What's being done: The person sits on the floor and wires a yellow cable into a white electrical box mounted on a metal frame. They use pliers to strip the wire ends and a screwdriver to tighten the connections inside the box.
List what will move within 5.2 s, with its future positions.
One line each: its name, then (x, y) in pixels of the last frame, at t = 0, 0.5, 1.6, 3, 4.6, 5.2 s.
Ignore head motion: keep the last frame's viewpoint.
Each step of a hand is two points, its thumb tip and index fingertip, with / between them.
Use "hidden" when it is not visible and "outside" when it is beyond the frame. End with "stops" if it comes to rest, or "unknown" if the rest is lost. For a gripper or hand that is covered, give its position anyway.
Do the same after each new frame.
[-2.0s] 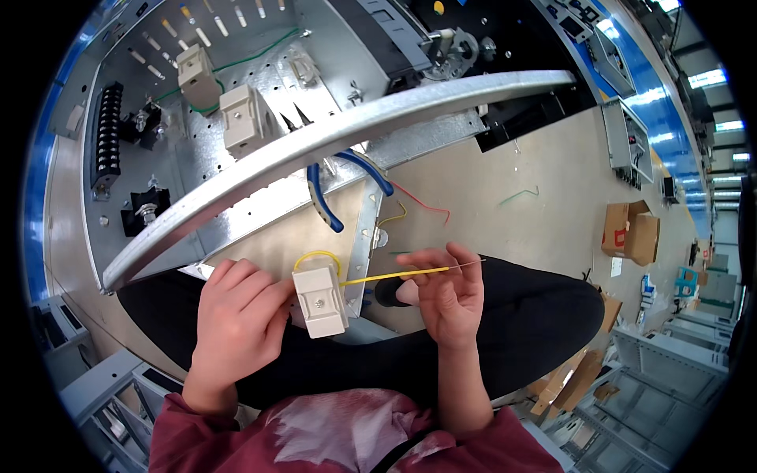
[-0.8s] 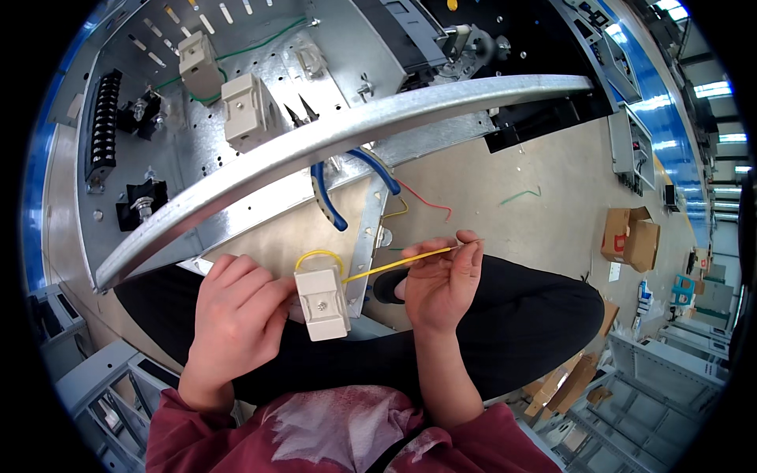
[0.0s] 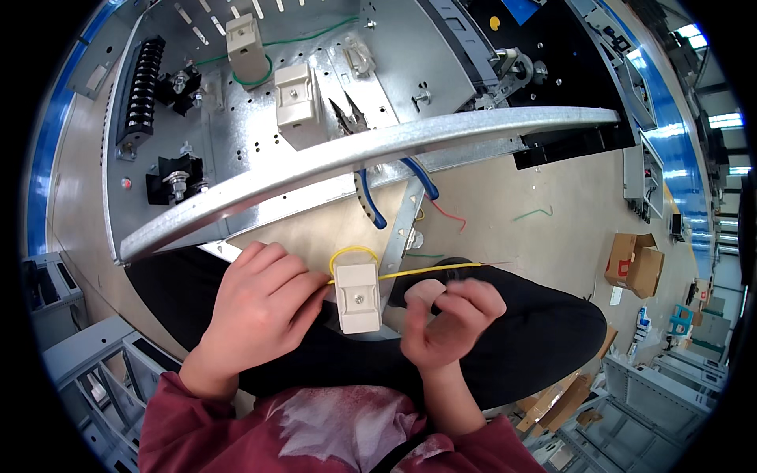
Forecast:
white electrical box: (357, 297) (361, 294) (348, 295) (348, 297) (391, 287) (387, 291)
yellow wire: (396, 274) (356, 249) (361, 252) (369, 256) (363, 251) (349, 270)
left hand: (315, 296)/(319, 282) (312, 291)/(318, 278) (311, 297)/(319, 285) (318, 306)/(324, 294) (334, 297)/(370, 244) (317, 289)/(373, 239)
right hand: (419, 298)/(431, 294) (419, 287)/(393, 273) (400, 294)/(403, 286) (389, 297)/(410, 293) (437, 279)/(419, 271) (425, 288)/(407, 261)

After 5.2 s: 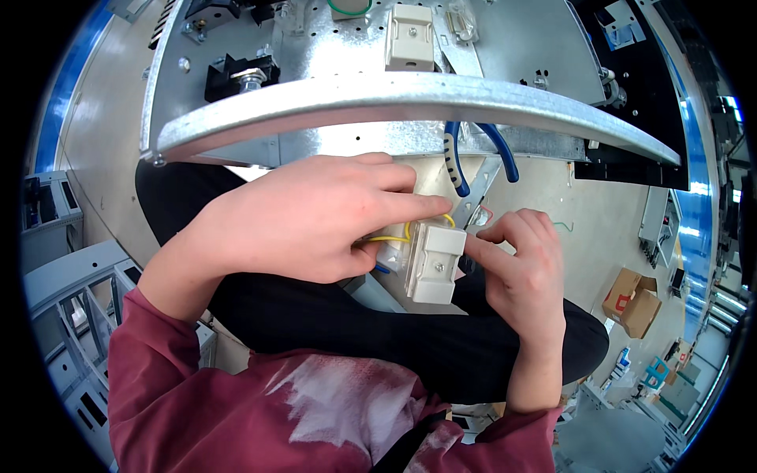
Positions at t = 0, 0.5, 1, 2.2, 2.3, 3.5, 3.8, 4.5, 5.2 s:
white electrical box: (435, 264) (424, 263) (401, 235) (385, 211) (385, 211) (385, 211) (372, 216) (365, 230) (351, 227)
yellow wire: (409, 232) (441, 219) (455, 233) (467, 232) (467, 232) (467, 232) (439, 196) (431, 179) (444, 194)
long-nose pliers with blue and gray handles: (468, 132) (468, 132) (472, 129) (526, 286) (508, 266) (493, 257) (470, 261) (474, 270) (464, 293)
left hand: (365, 246)/(441, 206) (381, 307)/(447, 193) (392, 272)/(432, 196) (514, 327)/(522, 303) (514, 334)/(524, 321) (491, 244)/(503, 231) (477, 255)/(488, 246) (471, 265)/(489, 252) (453, 276)/(472, 275)
right hand: (470, 268)/(463, 237) (481, 225)/(515, 185) (478, 165)/(503, 139) (496, 318)/(501, 276) (503, 312)/(496, 273) (465, 269)/(475, 245) (456, 264)/(468, 241) (458, 255)/(465, 243) (449, 308)/(430, 290)

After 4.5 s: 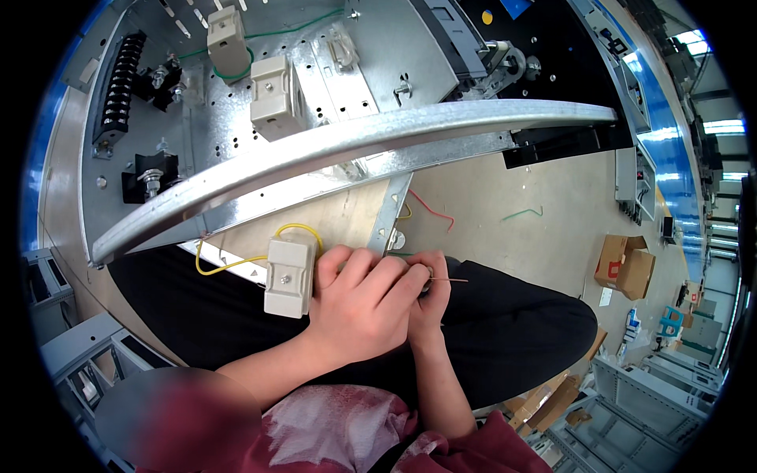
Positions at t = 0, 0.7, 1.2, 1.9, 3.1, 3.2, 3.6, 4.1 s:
white electrical box: (289, 277) (275, 277) (273, 273) (264, 275) (268, 273) (270, 272) (277, 270) (282, 272)
yellow wire: (307, 228) (318, 240) (328, 242) (336, 244) (331, 247) (331, 247) (321, 252) (311, 258)
long-nose pliers with blue and gray handles: (425, 286) (417, 312) (423, 282) (410, 288) (426, 299) (430, 301) (452, 318) (463, 316)
left hand: (407, 287)/(419, 272) (388, 302)/(402, 299) (408, 297)/(406, 288) (402, 295)/(407, 270) (400, 304)/(405, 290) (401, 304)/(405, 292) (406, 307)/(414, 293) (415, 319)/(419, 308)
right hand: (408, 274)/(410, 262) (407, 328)/(382, 316) (402, 308)/(386, 294) (397, 303)/(383, 288) (419, 308)/(412, 300) (425, 312)/(418, 305) (455, 346)/(435, 333) (458, 330)/(447, 299)

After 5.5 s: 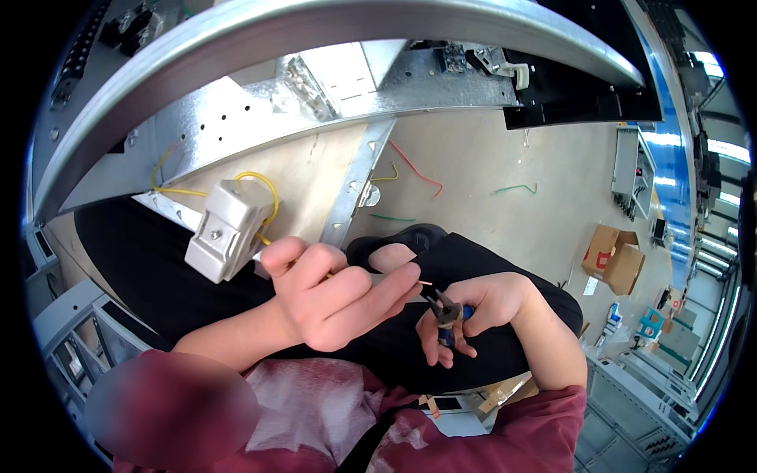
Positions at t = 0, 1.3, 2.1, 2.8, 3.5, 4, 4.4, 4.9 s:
white electrical box: (226, 231) (219, 231) (217, 228) (230, 229) (251, 208) (251, 209) (247, 206) (244, 206)
yellow wire: (271, 187) (265, 185) (260, 187) (276, 190) (299, 170) (300, 171) (297, 170) (294, 173)
long-nose pliers with blue and gray handles: (446, 315) (426, 328) (441, 314) (448, 313) (415, 318) (410, 312) stops
left hand: (391, 284)/(405, 266) (385, 289)/(400, 268) (378, 290)/(393, 266) (373, 291)/(379, 273) (369, 296)/(393, 284) (371, 296)/(397, 285) (371, 293)/(398, 277) (364, 291)/(395, 274)
right hand: (470, 340)/(428, 357) (428, 354)/(395, 345) (456, 346)/(442, 356) (464, 280)/(458, 358) (429, 326)/(379, 313) (384, 314)/(407, 283) (384, 307)/(409, 276) (381, 325)/(377, 299)

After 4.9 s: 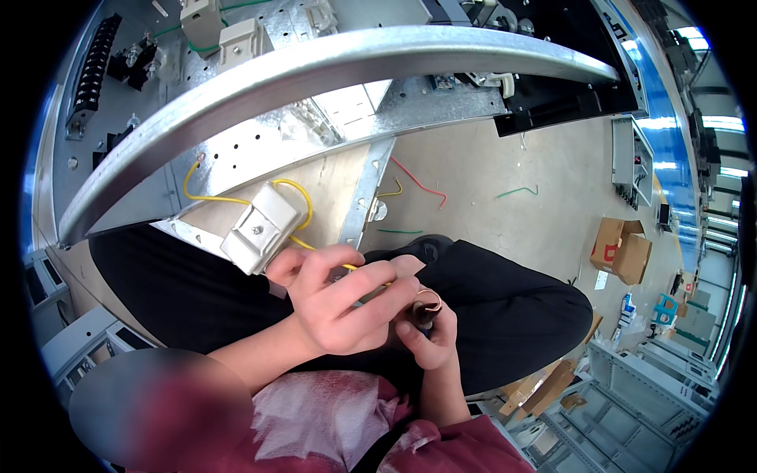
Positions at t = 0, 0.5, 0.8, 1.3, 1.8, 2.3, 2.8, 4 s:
white electrical box: (260, 228) (264, 227) (265, 227) (273, 227) (299, 222) (312, 209) (255, 216) (269, 219)
yellow wire: (305, 195) (305, 193) (306, 192) (311, 194) (320, 186) (291, 193) (296, 190) (306, 189)
long-nose pliers with blue and gray handles: (422, 315) (426, 327) (421, 317) (419, 314) (498, 260) (338, 154) (357, 175) (357, 175)
left hand: (379, 301)/(406, 282) (380, 297)/(407, 286) (381, 294)/(406, 281) (382, 293)/(410, 278) (391, 278)/(416, 259) (394, 276)/(412, 257) (384, 252)/(394, 243) (395, 261)/(411, 247)
right hand: (397, 333)/(391, 309) (418, 342)/(398, 322) (411, 314)/(408, 296) (403, 304)/(405, 291) (485, 286)/(500, 252) (347, 186)/(337, 132) (470, 150)/(463, 161) (354, 259)/(368, 248)

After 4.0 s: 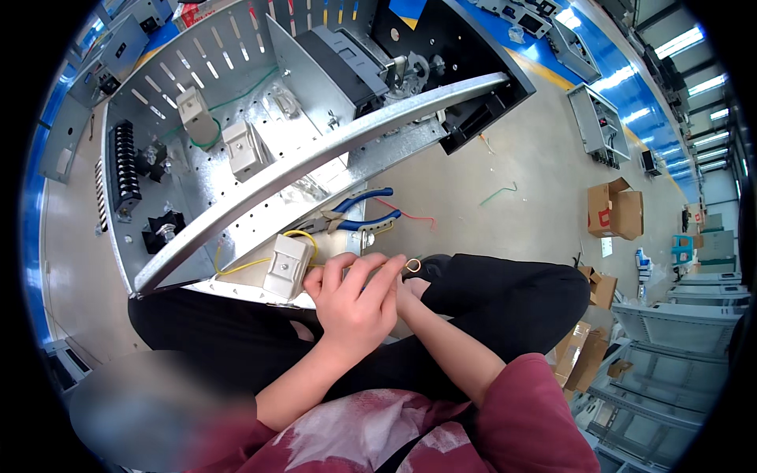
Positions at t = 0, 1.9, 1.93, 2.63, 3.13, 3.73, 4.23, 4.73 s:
long-nose pliers with blue and gray handles: (343, 216) (343, 216) (343, 216) (343, 216) (343, 216) (412, 215) (426, 295) (421, 299)
small blue-handled wire cutters: hidden (409, 278) (409, 278) hidden hidden hidden (370, 226) (370, 226)
right hand: (366, 295)/(376, 283) (392, 270)/(420, 251) (394, 268)/(420, 250) (376, 262)/(373, 264) (414, 234)/(408, 186) (421, 217)/(415, 197) (411, 314)/(404, 296) (405, 310)/(404, 292)

